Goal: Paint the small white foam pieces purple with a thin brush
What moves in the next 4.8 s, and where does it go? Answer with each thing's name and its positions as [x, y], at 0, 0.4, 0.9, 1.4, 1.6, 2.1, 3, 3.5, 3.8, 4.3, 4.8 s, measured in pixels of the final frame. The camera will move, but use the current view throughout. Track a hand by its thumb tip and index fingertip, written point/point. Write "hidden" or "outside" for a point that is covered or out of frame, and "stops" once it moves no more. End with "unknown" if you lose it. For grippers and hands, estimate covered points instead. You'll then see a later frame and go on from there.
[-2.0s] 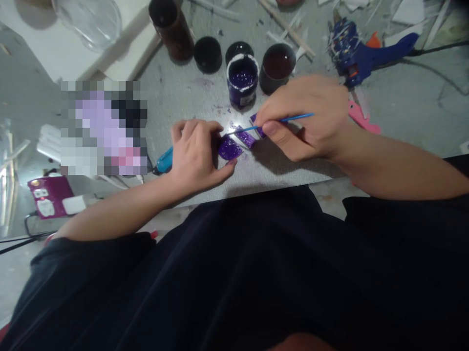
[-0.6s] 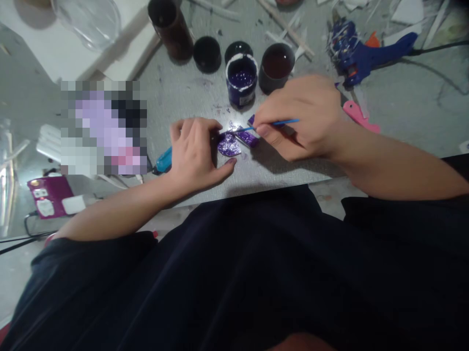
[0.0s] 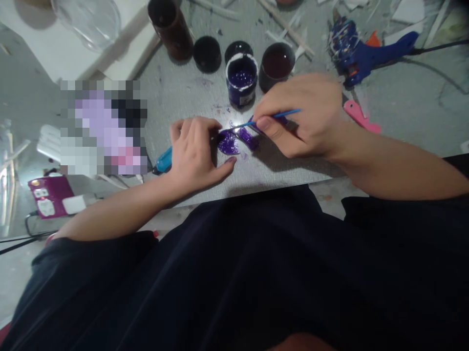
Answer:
thin blue paintbrush: [261, 120] [263, 119] [277, 120] [275, 125] [276, 129] [273, 135] [272, 137] hidden hidden outside outside
purple segmented foam strip: [250, 133] [252, 130] [253, 128] [254, 126] [254, 126] [254, 126] [254, 125] [274, 120] [271, 118] [269, 117] [266, 116]
left hand: [231, 156]/[221, 127] [230, 155]/[221, 129] [226, 153]/[222, 126] [226, 153]/[220, 127] [226, 155]/[220, 126] [226, 153]/[220, 129] [226, 154]/[219, 130] [227, 156]/[218, 134] [226, 156]/[217, 134] [223, 154]/[218, 134] [221, 150]/[215, 134]
right hand: [257, 119]/[250, 119] [262, 118]/[256, 119] [268, 116]/[260, 122] [267, 123]/[259, 125] [267, 128]/[257, 129] [267, 133]/[256, 136] [260, 141]/[265, 140] [376, 35]/[301, 63] outside outside outside/[291, 3]

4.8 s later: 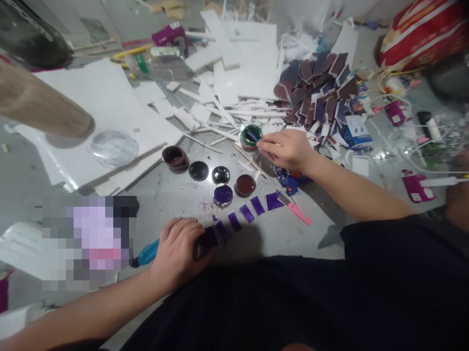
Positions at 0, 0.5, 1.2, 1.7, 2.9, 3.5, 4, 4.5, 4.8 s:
purple segmented foam strip: [243, 214] [244, 216] [248, 223] [271, 216] [310, 114] stops
left hand: [207, 239]/[205, 232] [210, 240]/[205, 231] [209, 247]/[205, 244] [225, 235]/[224, 228] [283, 105]/[294, 74] [284, 100]/[295, 73] [289, 99]/[298, 69] [287, 101]/[307, 74] [286, 102]/[305, 72]
right hand: [264, 150]/[254, 146] [279, 170]/[270, 164] [277, 208]/[267, 199] [307, 203]/[305, 192] [336, 121]/[347, 96] [328, 133]/[333, 112] [318, 140]/[323, 121] [312, 140]/[326, 117] [314, 140]/[327, 116]

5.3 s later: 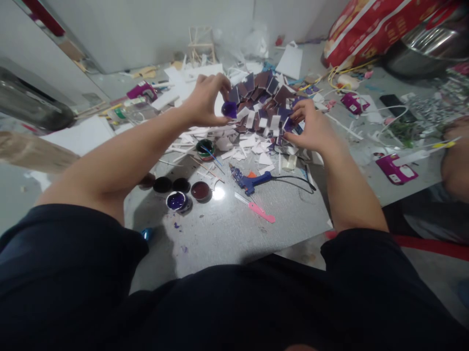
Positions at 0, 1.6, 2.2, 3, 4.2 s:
purple segmented foam strip: [259, 121] [262, 104] [255, 126] stops
right hand: [285, 135]/[289, 111] [282, 113]/[290, 88] [275, 130]/[278, 106] [273, 125]/[274, 105] [269, 132]/[259, 112]

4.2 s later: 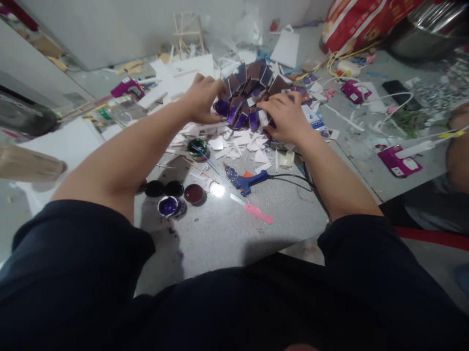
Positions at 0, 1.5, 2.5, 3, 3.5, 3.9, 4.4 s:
purple segmented foam strip: [248, 120] [246, 123] [249, 116] [250, 116] [250, 114] [249, 113] [249, 110]
left hand: [226, 119]/[227, 99] [228, 113]/[237, 92] [223, 111]/[226, 88] [227, 111]/[228, 87] [223, 115]/[226, 86] [225, 102]/[226, 75] [223, 103]/[223, 81]
right hand: [264, 128]/[253, 107] [259, 133]/[261, 111] [268, 110]/[274, 90] [268, 110]/[273, 90] [266, 109]/[270, 90] [267, 112]/[270, 92] [271, 114]/[274, 93]

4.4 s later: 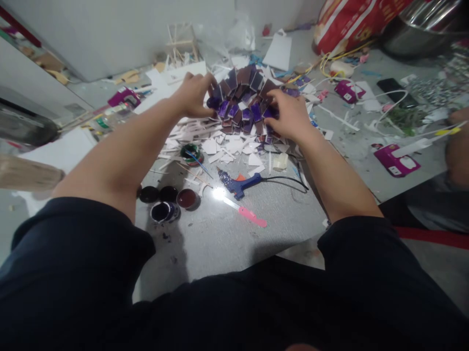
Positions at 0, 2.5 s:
purple segmented foam strip: [242, 114] [203, 123]
left hand: [215, 109]/[215, 87] [82, 214]/[61, 200]
right hand: [263, 117]/[265, 97] [159, 154]/[163, 158]

